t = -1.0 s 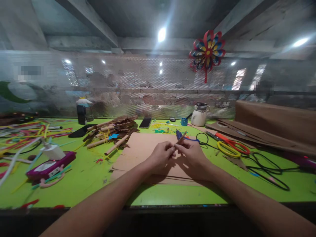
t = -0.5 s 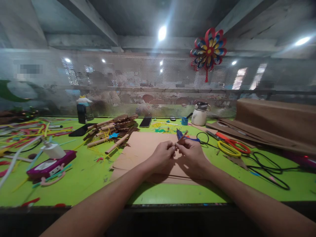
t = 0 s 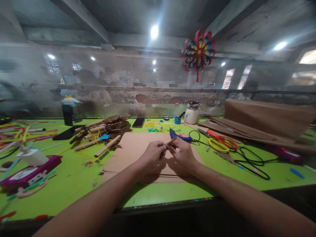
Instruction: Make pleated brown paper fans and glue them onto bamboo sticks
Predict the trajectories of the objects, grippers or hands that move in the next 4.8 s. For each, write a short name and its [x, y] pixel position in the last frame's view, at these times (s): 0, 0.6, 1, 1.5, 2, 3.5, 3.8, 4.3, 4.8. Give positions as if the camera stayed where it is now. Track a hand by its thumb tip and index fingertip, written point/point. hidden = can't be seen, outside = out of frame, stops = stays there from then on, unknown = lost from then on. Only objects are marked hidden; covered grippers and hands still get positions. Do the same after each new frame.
small pleated brown paper strip: [170, 142] [165, 146] [166, 148] [171, 137] [167, 139] [172, 145] [173, 146] [172, 142] [170, 147]
left hand: [166, 149]/[164, 153] [163, 149]/[161, 150] [162, 147]/[162, 149] [169, 148]/[170, 147] [169, 146]/[170, 149] [171, 151]/[175, 151] [171, 153]/[180, 152] [172, 150]/[175, 153] [170, 148]/[176, 152]
right hand: [169, 146]/[167, 149] [168, 151]/[165, 153] [168, 152]/[167, 155] [168, 143]/[172, 150] [173, 135]/[173, 145] [178, 133]/[171, 138] [174, 138]/[174, 143] [177, 134]/[174, 142] [173, 141]/[174, 146]

